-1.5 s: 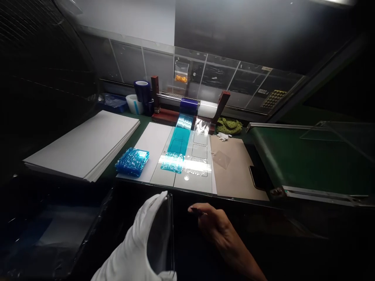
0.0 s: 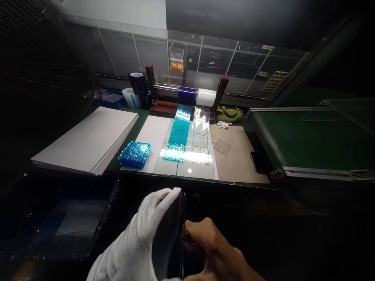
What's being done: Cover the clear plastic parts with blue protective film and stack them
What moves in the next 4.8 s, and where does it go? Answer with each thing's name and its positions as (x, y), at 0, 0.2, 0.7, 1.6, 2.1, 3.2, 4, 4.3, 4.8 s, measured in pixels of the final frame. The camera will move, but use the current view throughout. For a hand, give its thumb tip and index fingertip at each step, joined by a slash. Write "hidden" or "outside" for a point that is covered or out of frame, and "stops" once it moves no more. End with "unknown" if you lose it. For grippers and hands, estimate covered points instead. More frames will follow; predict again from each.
clear plastic part: (170, 237) (172, 236) (160, 191) (199, 167) (202, 137) (199, 140) stops
clear plastic part: (222, 147) (222, 147) (222, 147) (222, 147) (222, 147) (217, 138) (197, 167) (197, 177) (190, 189)
metal tweezers: hidden (190, 236) (233, 168) (234, 165) stops
left hand: (168, 216)/(175, 190) (173, 223)/(173, 189) (150, 192)/(176, 180) (182, 154)/(209, 155) (173, 160)/(194, 157) (171, 157)/(191, 153) (211, 171)/(187, 142) (201, 183)/(186, 153) (192, 199)/(187, 170)

